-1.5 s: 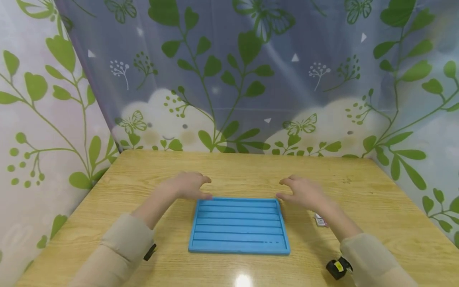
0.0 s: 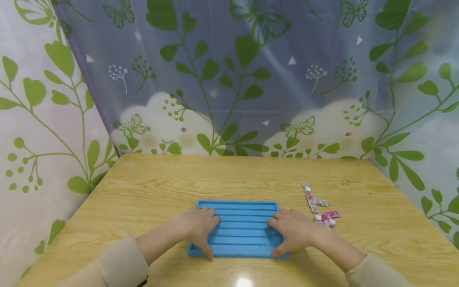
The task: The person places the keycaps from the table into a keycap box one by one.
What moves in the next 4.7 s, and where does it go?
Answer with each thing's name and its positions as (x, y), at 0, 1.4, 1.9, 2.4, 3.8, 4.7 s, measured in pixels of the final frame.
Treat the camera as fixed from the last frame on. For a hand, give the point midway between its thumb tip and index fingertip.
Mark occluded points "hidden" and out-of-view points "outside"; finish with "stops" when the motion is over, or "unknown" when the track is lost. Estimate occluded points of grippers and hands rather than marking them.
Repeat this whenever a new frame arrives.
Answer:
blue slotted keycap tray: (239, 229) (243, 216) (246, 211) (248, 205) (256, 196) (256, 193)
left hand: (217, 233) (223, 223) (228, 217) (231, 211) (239, 202) (240, 199)
right hand: (268, 236) (271, 225) (273, 219) (276, 212) (281, 206) (282, 202)

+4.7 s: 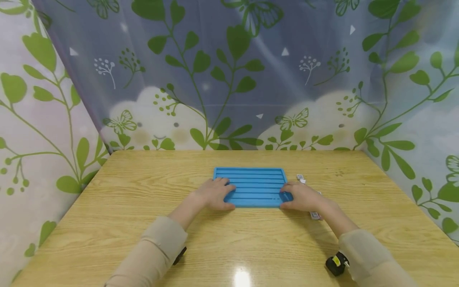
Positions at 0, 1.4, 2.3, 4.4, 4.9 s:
white keycap: (303, 181) (303, 181) (303, 181) (282, 168) (268, 164)
right hand: (278, 196) (277, 191) (297, 171) (279, 168) (263, 163)

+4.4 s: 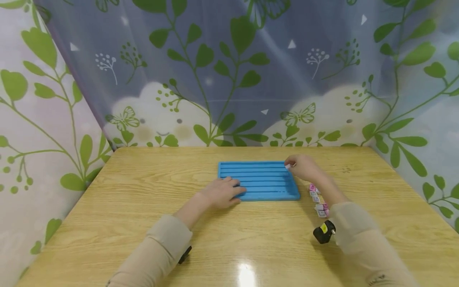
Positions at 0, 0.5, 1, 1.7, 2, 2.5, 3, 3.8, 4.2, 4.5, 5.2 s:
white keycap: (288, 166) (273, 161) (267, 159) (258, 160) (254, 161) (244, 163) (233, 165) (225, 164) stops
right hand: (285, 165) (268, 160) (262, 158) (254, 159) (251, 159) (241, 161) (231, 163) (224, 163) stops

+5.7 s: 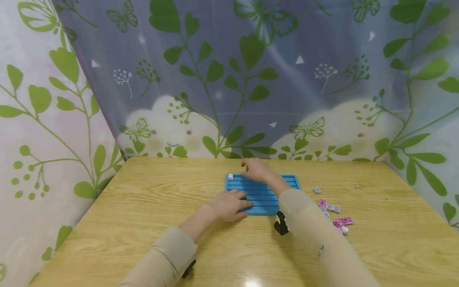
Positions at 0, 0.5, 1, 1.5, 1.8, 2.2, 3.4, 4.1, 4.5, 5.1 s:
white keycap: (317, 190) (317, 190) (317, 190) (316, 192) (316, 192) hidden (291, 172) (273, 171) (273, 173) (267, 174)
right hand: (241, 169) (273, 170) (300, 183) (307, 186) (307, 186) unknown

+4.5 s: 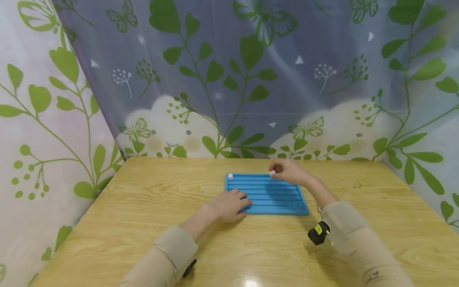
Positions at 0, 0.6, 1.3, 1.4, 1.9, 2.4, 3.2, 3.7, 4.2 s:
white keycap: (273, 173) (267, 174) (257, 176) (257, 177) (258, 178) (257, 179) (252, 178) (249, 178) (247, 177)
right hand: (268, 173) (262, 172) (253, 176) (252, 177) (253, 178) (252, 179) (247, 178) (245, 176) (243, 176)

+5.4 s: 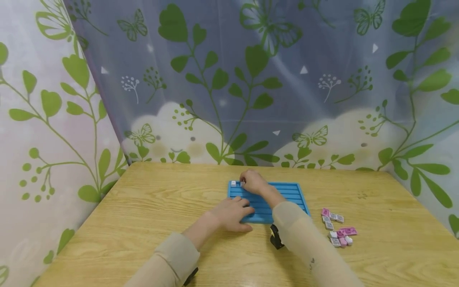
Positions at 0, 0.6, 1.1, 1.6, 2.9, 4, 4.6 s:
pink keycap: (325, 211) (325, 211) (325, 211) (325, 211) (325, 211) (318, 203) (313, 197)
right hand: (241, 180) (238, 181) (238, 180) (251, 179) (310, 203) (311, 203) (304, 195)

